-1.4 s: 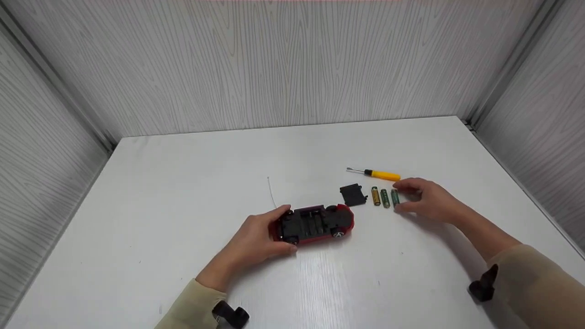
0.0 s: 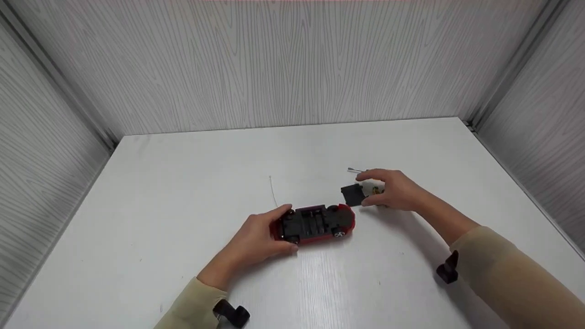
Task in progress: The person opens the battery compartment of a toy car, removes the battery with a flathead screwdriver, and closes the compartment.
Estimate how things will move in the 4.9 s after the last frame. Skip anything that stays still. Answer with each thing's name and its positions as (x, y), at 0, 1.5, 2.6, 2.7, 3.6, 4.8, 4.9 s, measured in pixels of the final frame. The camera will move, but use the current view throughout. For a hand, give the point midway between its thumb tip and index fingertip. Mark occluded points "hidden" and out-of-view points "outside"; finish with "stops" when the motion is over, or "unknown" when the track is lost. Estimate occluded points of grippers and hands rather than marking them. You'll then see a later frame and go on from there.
black battery cover: (354, 195) (353, 187) (330, 205) (326, 209) (316, 220) stops
right hand: (356, 187) (351, 185) (328, 202) (325, 205) (314, 218) stops

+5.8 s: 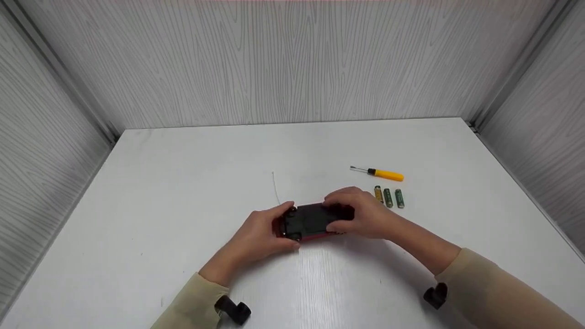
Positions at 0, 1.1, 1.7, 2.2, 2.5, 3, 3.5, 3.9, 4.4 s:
red toy car: (314, 222) (314, 222) (315, 221) (315, 222) (316, 222) (316, 223) (315, 222) (316, 214) (318, 199)
black battery cover: (314, 218) (313, 219) (314, 218) (314, 219) (314, 218) (314, 219) (314, 219) (315, 211) (316, 192)
left hand: (294, 219) (293, 218) (292, 217) (281, 221) (280, 223) (281, 225) (283, 222) (281, 212) (278, 197)
right hand: (321, 212) (321, 212) (344, 211) (347, 212) (346, 213) (344, 216) (343, 217) (346, 210) (353, 194)

